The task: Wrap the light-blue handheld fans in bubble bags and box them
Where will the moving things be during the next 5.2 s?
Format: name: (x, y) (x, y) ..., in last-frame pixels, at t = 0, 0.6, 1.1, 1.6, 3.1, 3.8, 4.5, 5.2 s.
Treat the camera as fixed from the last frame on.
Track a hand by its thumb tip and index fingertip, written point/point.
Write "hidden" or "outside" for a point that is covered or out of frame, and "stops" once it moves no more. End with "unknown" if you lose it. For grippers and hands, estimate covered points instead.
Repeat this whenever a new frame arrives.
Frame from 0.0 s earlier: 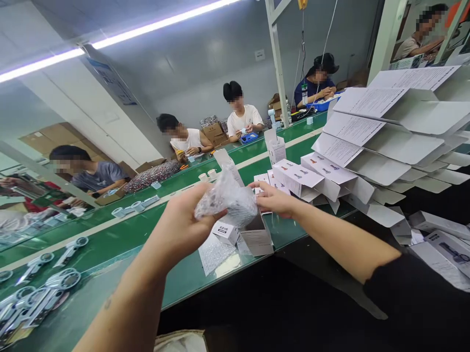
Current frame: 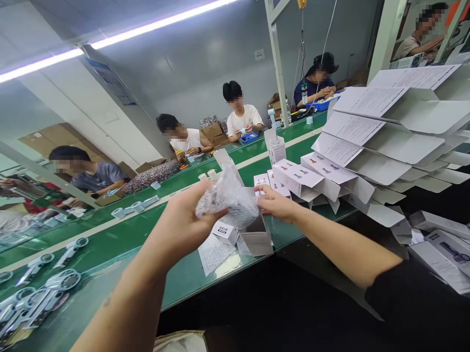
bubble-wrapped light-blue fan: (230, 198) (248, 207) (251, 226) hidden hidden hidden hidden hidden
white fan box: (256, 236) (261, 225) (245, 224) (242, 224) (245, 229) (210, 199) (183, 185) (175, 201)
light-blue handheld fan: hidden (214, 188) (214, 188) (214, 188) (214, 188) hidden hidden (236, 209)
clear bubble bag: (214, 254) (214, 254) (214, 254) (214, 254) (214, 254) (214, 254) (214, 254) (196, 244)
left hand: (227, 206)/(222, 200) (245, 215)/(249, 207) (240, 227)/(241, 229) (252, 224)/(247, 224) (246, 223)/(244, 228) (214, 212)/(218, 204) (181, 192)/(183, 186) (206, 268)/(213, 272)
right hand: (254, 205)/(252, 192) (258, 216)/(253, 195) (251, 243)/(247, 205) (255, 240)/(248, 220) (261, 251)/(251, 224) (234, 165)/(230, 162) unknown

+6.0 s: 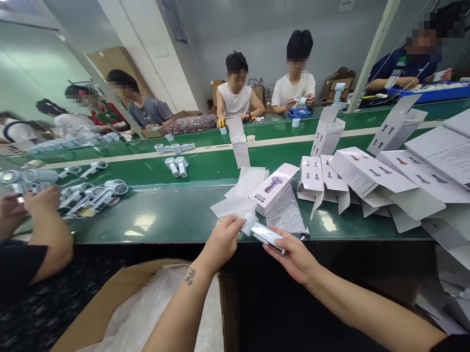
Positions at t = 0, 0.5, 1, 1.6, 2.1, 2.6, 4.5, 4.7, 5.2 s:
light-blue handheld fan: (263, 234) (265, 244) (264, 241) (268, 252) (272, 262) (269, 259) (284, 238) (269, 220) (264, 182)
clear bubble bag: (234, 212) (234, 199) (238, 205) (239, 213) (251, 218) (251, 218) (452, 190) outside hidden
left hand: (235, 227)/(246, 222) (236, 221)/(240, 219) (233, 228)/(239, 225) (240, 241)/(242, 237) (248, 258)/(251, 252) (258, 258)/(265, 251) (305, 239)/(287, 218) (273, 208)/(257, 199) (278, 176)/(264, 157)
right hand: (276, 239)/(273, 228) (266, 249)/(258, 222) (259, 242)/(253, 232) (257, 246)/(256, 229) (265, 262)/(262, 232) (260, 256)/(262, 235) (316, 199)/(311, 194) (311, 201)/(321, 190) (352, 142)/(343, 135)

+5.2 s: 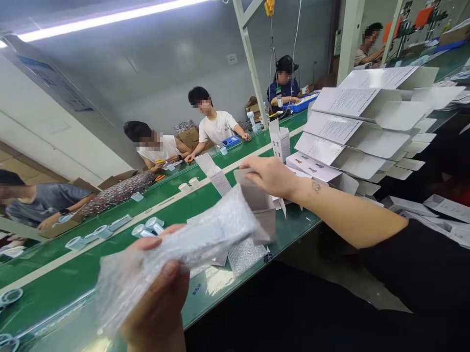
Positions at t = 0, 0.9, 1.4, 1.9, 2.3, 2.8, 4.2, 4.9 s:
light-blue handheld fan: (187, 249) (244, 225) hidden hidden hidden hidden hidden hidden
clear bubble bag: (180, 254) (244, 222) (169, 165) hidden hidden hidden hidden hidden
white fan box: (257, 205) (249, 239) (190, 180) (198, 197) (225, 172) stops
light-blue handheld fan: (156, 226) (156, 226) (156, 226) (149, 219) (145, 214) (168, 250) (180, 329) (196, 340)
clear bubble bag: (198, 236) (198, 236) (198, 236) (198, 236) (198, 236) (166, 280) (174, 285) (167, 346)
left hand: (178, 253)/(161, 238) (252, 237)/(248, 218) (149, 226)/(152, 232) unknown
right hand: (250, 174)/(242, 171) (256, 245)/(248, 211) (182, 177)/(175, 152) (187, 189)/(183, 174) (176, 201)/(173, 205) (196, 233)/(196, 234) (199, 295)/(203, 283) (205, 327)/(203, 300)

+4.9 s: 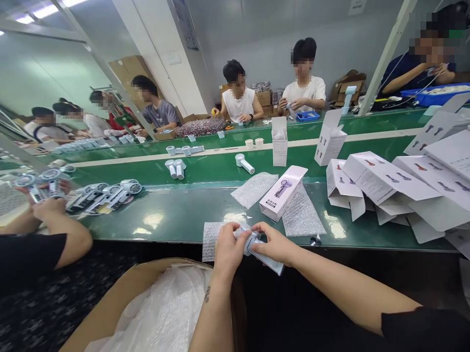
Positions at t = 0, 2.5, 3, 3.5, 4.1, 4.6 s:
light-blue handheld fan: (262, 252) hidden (291, 141) (317, 161) (340, 179) hidden
clear bubble bag: (222, 242) hidden (258, 149) (285, 167) (312, 185) (312, 132)
white fan box: (343, 182) hidden (350, 174) (339, 191) (345, 192) (334, 129)
light-blue handheld fan: (245, 163) (245, 163) (245, 163) (245, 163) (245, 163) (280, 152)

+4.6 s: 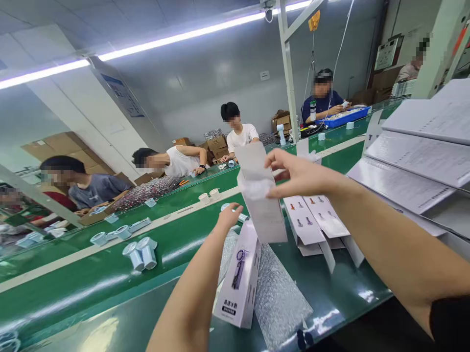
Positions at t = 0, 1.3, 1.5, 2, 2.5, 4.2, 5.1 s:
white fan box: (263, 200) (268, 175) stops
light-blue handheld fan: (234, 212) (215, 272) outside outside outside outside outside
clear bubble bag: (228, 252) (199, 276) (170, 307) outside outside outside hidden
left hand: (242, 209)/(240, 210) (189, 297)/(195, 298) (175, 317)/(183, 318) outside outside outside unknown
right hand: (269, 197)/(266, 173) (212, 255)/(214, 260) outside/(207, 328) outside outside outside outside

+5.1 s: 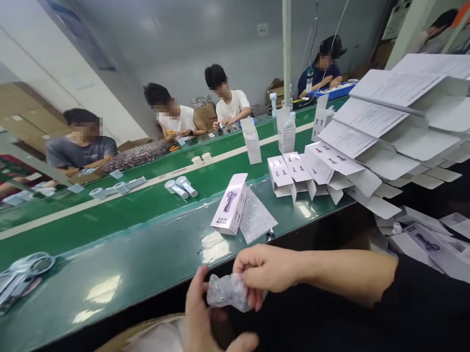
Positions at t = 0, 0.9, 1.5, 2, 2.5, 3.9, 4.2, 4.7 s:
light-blue handheld fan: (228, 292) (229, 173) (247, 166) (278, 167) (281, 177) hidden hidden hidden
clear bubble bag: (228, 291) (223, 172) (246, 165) (279, 165) (281, 175) hidden hidden hidden
white fan box: (280, 174) (270, 188) (268, 203) (275, 200) (276, 193) (238, 147) stops
light-blue handheld fan: (187, 186) (187, 186) (187, 186) (187, 186) (187, 186) (184, 221) (192, 231) (265, 197)
light-blue handheld fan: (176, 189) (176, 189) (176, 189) (176, 189) (176, 189) (173, 214) (175, 229) (176, 231)
right hand: (248, 281)/(238, 283) (274, 156)/(268, 159) (264, 201)/(256, 172) (274, 197)/(270, 171) (277, 196)/(278, 172) (252, 153)/(256, 152) (260, 209)/(267, 211) (253, 189)/(254, 192)

